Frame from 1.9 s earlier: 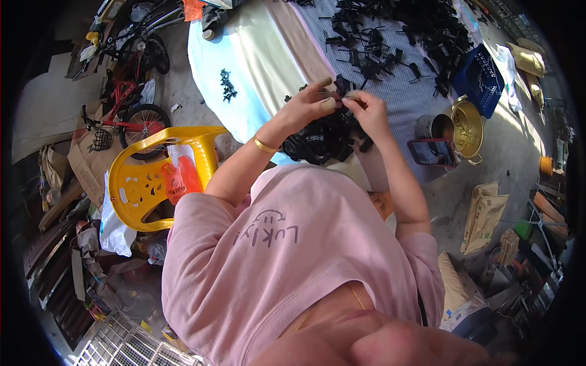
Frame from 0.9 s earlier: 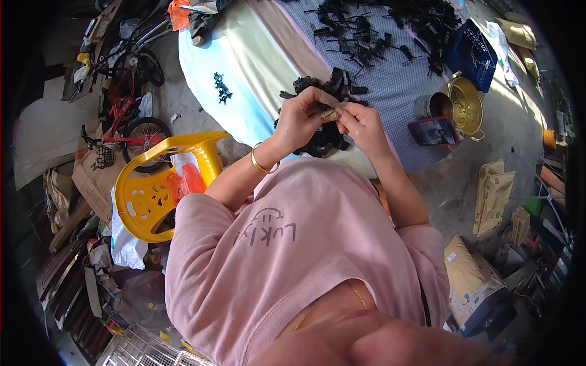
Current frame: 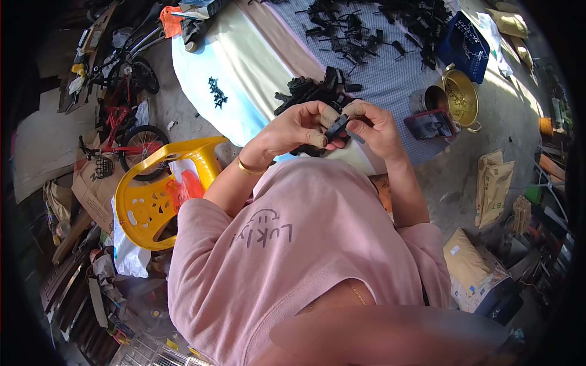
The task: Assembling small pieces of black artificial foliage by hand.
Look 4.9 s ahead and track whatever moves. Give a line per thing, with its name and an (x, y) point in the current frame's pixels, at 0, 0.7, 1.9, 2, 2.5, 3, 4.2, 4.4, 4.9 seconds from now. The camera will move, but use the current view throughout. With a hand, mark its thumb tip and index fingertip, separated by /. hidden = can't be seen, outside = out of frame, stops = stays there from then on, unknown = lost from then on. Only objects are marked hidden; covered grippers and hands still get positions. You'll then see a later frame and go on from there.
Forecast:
black plastic foliage piece: (336, 127) (339, 107) (354, 77) (367, 60) hidden hidden hidden hidden hidden
black plastic foliage piece: hidden hidden hidden hidden (330, 88) (332, 101) (335, 109) (325, 106) (331, 121)
left hand: (327, 143)/(336, 123) (336, 118)/(336, 104) (313, 100)/(310, 90) (312, 106)/(310, 91) (333, 100)/(329, 77) (334, 115)/(336, 87) (332, 111)/(328, 98) (309, 84)/(323, 83) (326, 116)/(336, 104)
right hand: (345, 126)/(343, 120) (353, 115)/(349, 108) (351, 77)/(356, 78) (357, 61)/(365, 61) (335, 94)/(336, 91) (344, 109)/(339, 108) (337, 116)/(330, 120) (337, 125)/(342, 114) (336, 132)/(343, 121)

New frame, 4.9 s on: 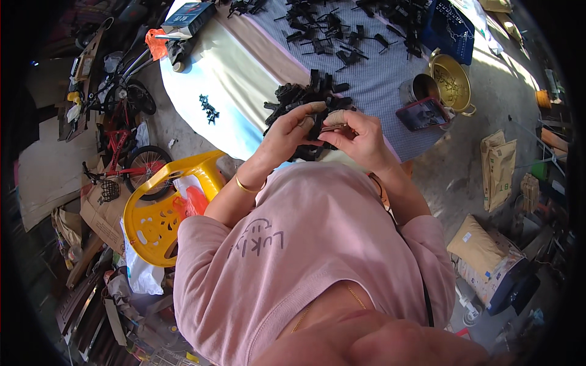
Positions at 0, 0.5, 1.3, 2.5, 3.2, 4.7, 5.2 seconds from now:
black plastic foliage piece: hidden hidden hidden (318, 98) (316, 112) (312, 117) (324, 116)
left hand: (312, 121)/(322, 106) (327, 139)/(330, 112) (318, 120)/(313, 111) (302, 95)/(308, 83) (316, 125)/(321, 106) (314, 122)/(311, 109) (322, 130)/(321, 94)
right hand: (323, 134)/(329, 124) (322, 121)/(327, 116) (321, 114)/(317, 121) (336, 103)/(327, 97) (326, 112)/(323, 105) (320, 119)/(317, 121) (318, 123)/(324, 114)

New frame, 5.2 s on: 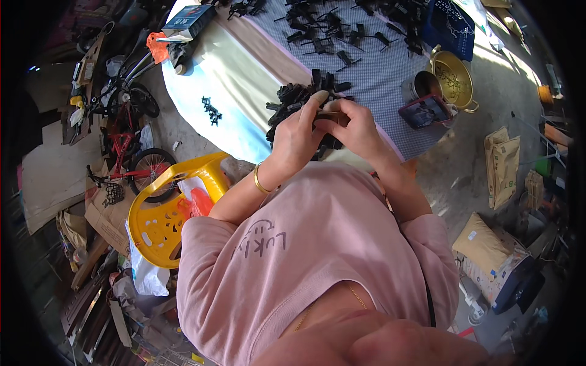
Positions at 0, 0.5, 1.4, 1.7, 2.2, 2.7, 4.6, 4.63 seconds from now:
black plastic foliage piece: (326, 115) (325, 130) (319, 117) (319, 116) (345, 59) hidden hidden hidden
black plastic foliage piece: hidden hidden hidden hidden hidden (315, 91) (321, 120) (321, 121)
left hand: (324, 129)/(322, 94) (308, 138)/(315, 127) (317, 123)/(315, 109) (313, 122)/(314, 111) (306, 120)/(308, 105) (318, 107)/(306, 73) (312, 117)/(321, 104) (314, 120)/(322, 104)
right hand: (320, 123)/(325, 114) (335, 130)/(332, 120) (328, 118)/(323, 121) (323, 117)/(320, 125) (343, 64)/(350, 60) (315, 98)/(318, 101) (329, 125)/(333, 120) (328, 125)/(332, 119)

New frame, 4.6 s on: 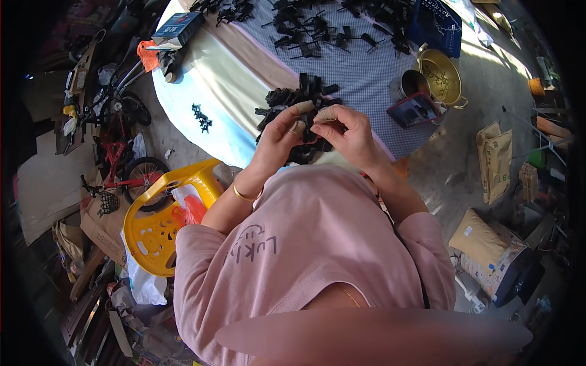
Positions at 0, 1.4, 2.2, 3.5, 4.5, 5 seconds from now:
black plastic foliage piece: (309, 124) (342, 48) hidden hidden hidden hidden
black plastic foliage piece: hidden hidden (308, 99) (293, 100) (308, 116) (305, 101)
left hand: (302, 124)/(309, 107) (292, 124)/(302, 105) (303, 103)/(312, 86) (285, 98)/(291, 90) (312, 123)/(308, 106) (305, 112)/(299, 99)
right hand: (315, 128)/(319, 122) (341, 54)/(345, 49) (313, 118)/(312, 109) (318, 125)/(320, 112) (318, 116)/(310, 118) (313, 95)/(311, 96)

